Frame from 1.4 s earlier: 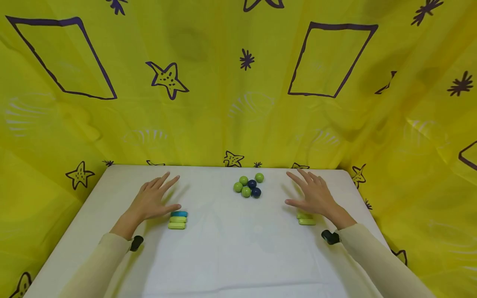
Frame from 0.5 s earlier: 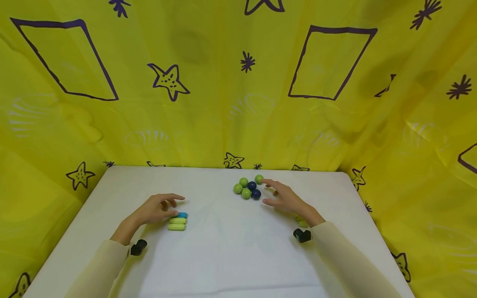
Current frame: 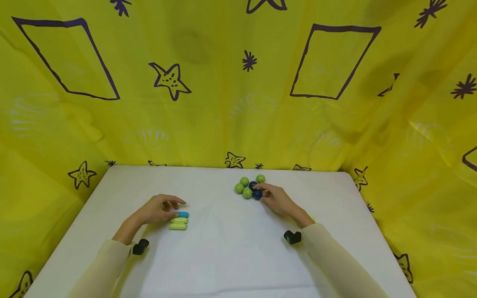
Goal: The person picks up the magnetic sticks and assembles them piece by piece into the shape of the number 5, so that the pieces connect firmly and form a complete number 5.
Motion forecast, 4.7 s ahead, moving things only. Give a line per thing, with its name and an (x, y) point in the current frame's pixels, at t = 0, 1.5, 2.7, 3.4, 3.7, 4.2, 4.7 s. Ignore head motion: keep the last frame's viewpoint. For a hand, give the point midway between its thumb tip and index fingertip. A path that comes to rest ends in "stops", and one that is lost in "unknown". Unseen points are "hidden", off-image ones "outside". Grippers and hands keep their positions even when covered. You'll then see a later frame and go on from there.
blue magnetic stick: (182, 214) (181, 211) (201, 207) (228, 208) (238, 209) (246, 210) (247, 210)
dark blue magnetic ball: (257, 195) (258, 195) (259, 204) (260, 209) stops
left hand: (184, 211) (185, 213) (206, 210) (233, 210) (242, 211) (252, 211) (252, 211)
right hand: (261, 194) (262, 196) (263, 205) (263, 210) stops

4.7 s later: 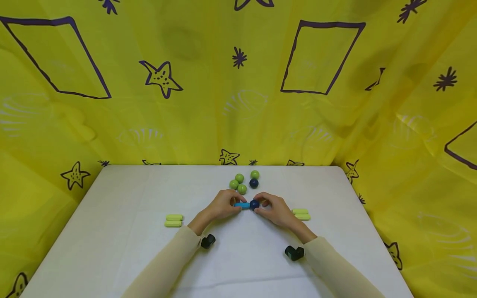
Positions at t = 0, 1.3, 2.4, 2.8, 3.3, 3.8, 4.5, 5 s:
green magnetic ball: (233, 185) (234, 185) (233, 185) (233, 186) (229, 191) (228, 200) (227, 205) (229, 205)
left hand: (247, 206) (238, 182) (239, 184) (237, 185) (234, 190) (233, 200) (232, 206) (235, 206)

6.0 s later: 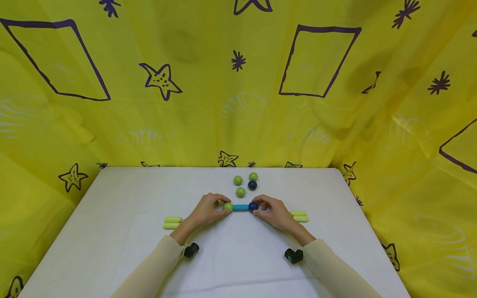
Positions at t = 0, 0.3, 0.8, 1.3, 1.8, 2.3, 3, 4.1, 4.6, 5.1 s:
light green magnetic stick: (173, 219) (173, 219) (173, 219) (173, 219) (173, 219) (173, 219) (173, 216) (175, 210) (187, 211) (203, 210)
left hand: (233, 208) (232, 206) (230, 204) (221, 204) (201, 206) (185, 210) (180, 215) (182, 210) (195, 209) (209, 210)

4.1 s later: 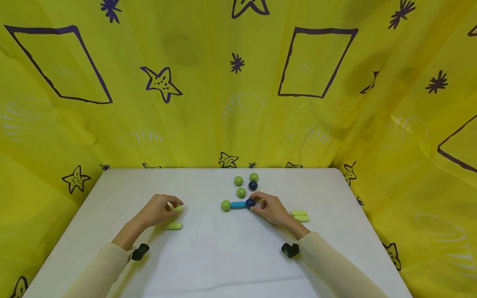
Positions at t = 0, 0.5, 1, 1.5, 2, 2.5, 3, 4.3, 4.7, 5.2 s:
light green magnetic stick: (176, 210) (188, 211) (203, 210) (219, 215) (222, 217) stops
left hand: (183, 210) (195, 209) (210, 210) (225, 215) (228, 218) (229, 218) (230, 217) (233, 217) (231, 216) (227, 208)

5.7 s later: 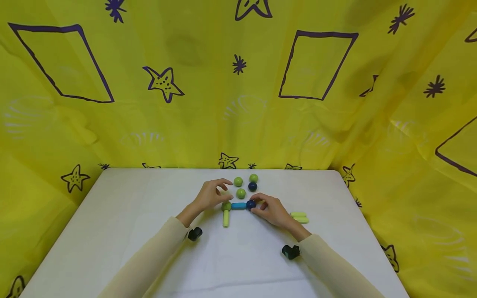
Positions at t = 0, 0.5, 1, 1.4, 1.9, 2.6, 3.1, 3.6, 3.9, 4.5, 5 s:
blue magnetic stick: (238, 206) (238, 206) (239, 206) (238, 206) (239, 204) (240, 197) stops
dark blue magnetic ball: (251, 204) (251, 205) (251, 205) (251, 204) (251, 203) (252, 197) (253, 196) (253, 196) (253, 196) (253, 194) hidden
green magnetic ball: (226, 206) (226, 206) (227, 206) (227, 207) (227, 205) (228, 199) (229, 196) stops
light green magnetic stick: (226, 219) (226, 219) (226, 219) (226, 219) (226, 217) (227, 209) stops
green magnetic ball: (241, 194) (241, 194) (241, 193) (241, 193) (239, 189) (228, 195) (224, 207) (221, 216) stops
left hand: (236, 192) (246, 191) (247, 194) (248, 194) (245, 190) (234, 195) (229, 209) (226, 218) stops
right hand: (254, 206) (254, 206) (254, 206) (254, 205) (254, 204) (255, 198) (256, 197) (256, 197) (256, 196) (248, 192) (234, 206)

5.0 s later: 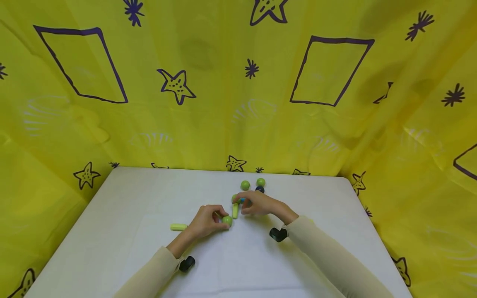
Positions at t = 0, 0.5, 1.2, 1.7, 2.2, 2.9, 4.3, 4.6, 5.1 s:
right hand: (241, 209) (239, 214) (238, 210) (239, 211) (239, 212) (252, 206) (305, 219) stops

